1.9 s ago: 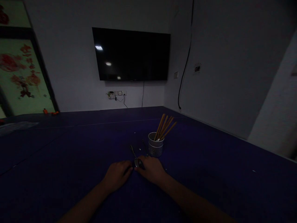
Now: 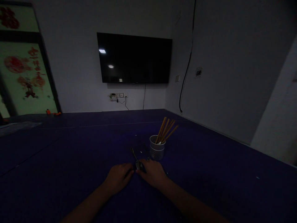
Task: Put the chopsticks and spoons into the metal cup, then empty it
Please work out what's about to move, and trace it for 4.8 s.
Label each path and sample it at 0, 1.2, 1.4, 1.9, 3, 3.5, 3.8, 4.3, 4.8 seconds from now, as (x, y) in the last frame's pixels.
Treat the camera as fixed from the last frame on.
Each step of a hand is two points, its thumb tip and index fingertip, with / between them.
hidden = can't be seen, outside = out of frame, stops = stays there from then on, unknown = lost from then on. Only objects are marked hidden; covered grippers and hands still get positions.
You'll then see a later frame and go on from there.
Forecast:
metal spoon: (136, 159) (137, 159) (136, 157) (127, 157) (138, 167) (162, 141) (163, 141) (166, 139) (169, 141)
left hand: (132, 172)/(132, 174) (132, 172)/(132, 174) (133, 172)/(132, 175) (132, 166)/(133, 159) (132, 170)/(135, 168) (132, 168)/(131, 173) stops
right hand: (138, 170)/(139, 164) (138, 169)/(139, 166) (140, 167)/(141, 167) (140, 162)/(139, 167) (140, 176)/(134, 173) (163, 140)/(158, 142) (161, 139)/(162, 147) (163, 140)/(163, 145) (166, 137)/(172, 133)

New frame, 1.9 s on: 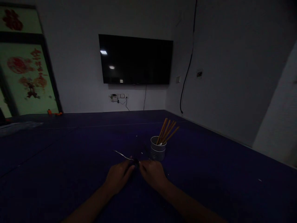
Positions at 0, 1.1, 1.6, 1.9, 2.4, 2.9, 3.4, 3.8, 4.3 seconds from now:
metal spoon: (127, 158) (139, 168) (163, 143) (163, 142) (166, 141) (169, 142) stops
left hand: (133, 167)/(134, 160) (133, 171)/(136, 169) (133, 169)/(131, 174) (133, 169)/(131, 174) (133, 169)/(130, 175) stops
right hand: (140, 163)/(140, 168) (141, 177)/(135, 174) (163, 142)/(159, 143) (162, 140)/(163, 148) (164, 141)/(163, 146) (166, 138)/(173, 135) (175, 140)/(180, 134) (145, 163)/(148, 164) (147, 164)/(151, 166)

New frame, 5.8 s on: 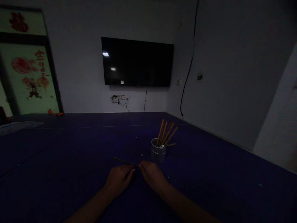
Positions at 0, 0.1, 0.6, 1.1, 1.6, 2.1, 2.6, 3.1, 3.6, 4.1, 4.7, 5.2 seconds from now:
metal spoon: (127, 162) (125, 161) (129, 171) (146, 159) (163, 148) (161, 146) (163, 145) hidden hidden hidden hidden hidden
left hand: (133, 170)/(136, 169) (133, 169)/(135, 164) (130, 171)/(136, 161) (133, 175)/(134, 173) (132, 169)/(135, 159) (133, 170)/(136, 162) (133, 171)/(137, 165) (134, 172)/(137, 167) (137, 180)/(133, 180) (136, 179)/(132, 183) stops
right hand: (140, 166)/(140, 170) (141, 165)/(140, 169) (137, 171)/(133, 165) (133, 182)/(128, 179) (164, 152)/(158, 151) (161, 145)/(160, 148) (160, 146)/(159, 146) (160, 147)/(162, 140) (132, 181)/(137, 184) (133, 180)/(138, 183) (133, 179)/(138, 183) (147, 161)/(143, 153)

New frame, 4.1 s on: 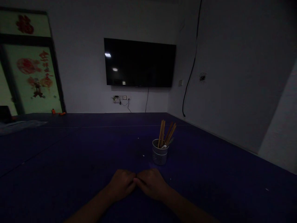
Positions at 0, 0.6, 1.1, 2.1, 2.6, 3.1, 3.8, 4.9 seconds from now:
metal cup: (160, 152) (160, 152) (160, 152) (160, 150) hidden hidden (181, 150) (181, 150)
bunch of wooden chopsticks: (165, 134) (165, 134) (165, 134) (166, 134) hidden hidden (190, 134) (190, 134)
right hand: (134, 181)/(139, 184) (134, 180)/(139, 184) (149, 162)/(145, 154) (155, 153)/(163, 143) unknown

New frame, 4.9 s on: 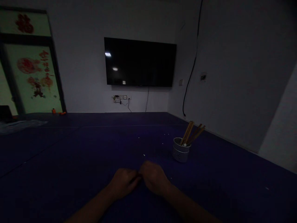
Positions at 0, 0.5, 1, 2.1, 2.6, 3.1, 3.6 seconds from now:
metal cup: (181, 150) (181, 150) hidden (101, 147) (96, 146) stops
bunch of wooden chopsticks: (191, 134) (191, 134) hidden (97, 131) (93, 131) stops
left hand: (139, 179)/(135, 182) (140, 178)/(135, 183) (140, 175)/(137, 179) (110, 149)/(98, 142) (104, 147)/(93, 142) (106, 147)/(95, 141) (102, 145)/(89, 140)
right hand: (144, 174)/(139, 175) (174, 141)/(205, 141) unknown

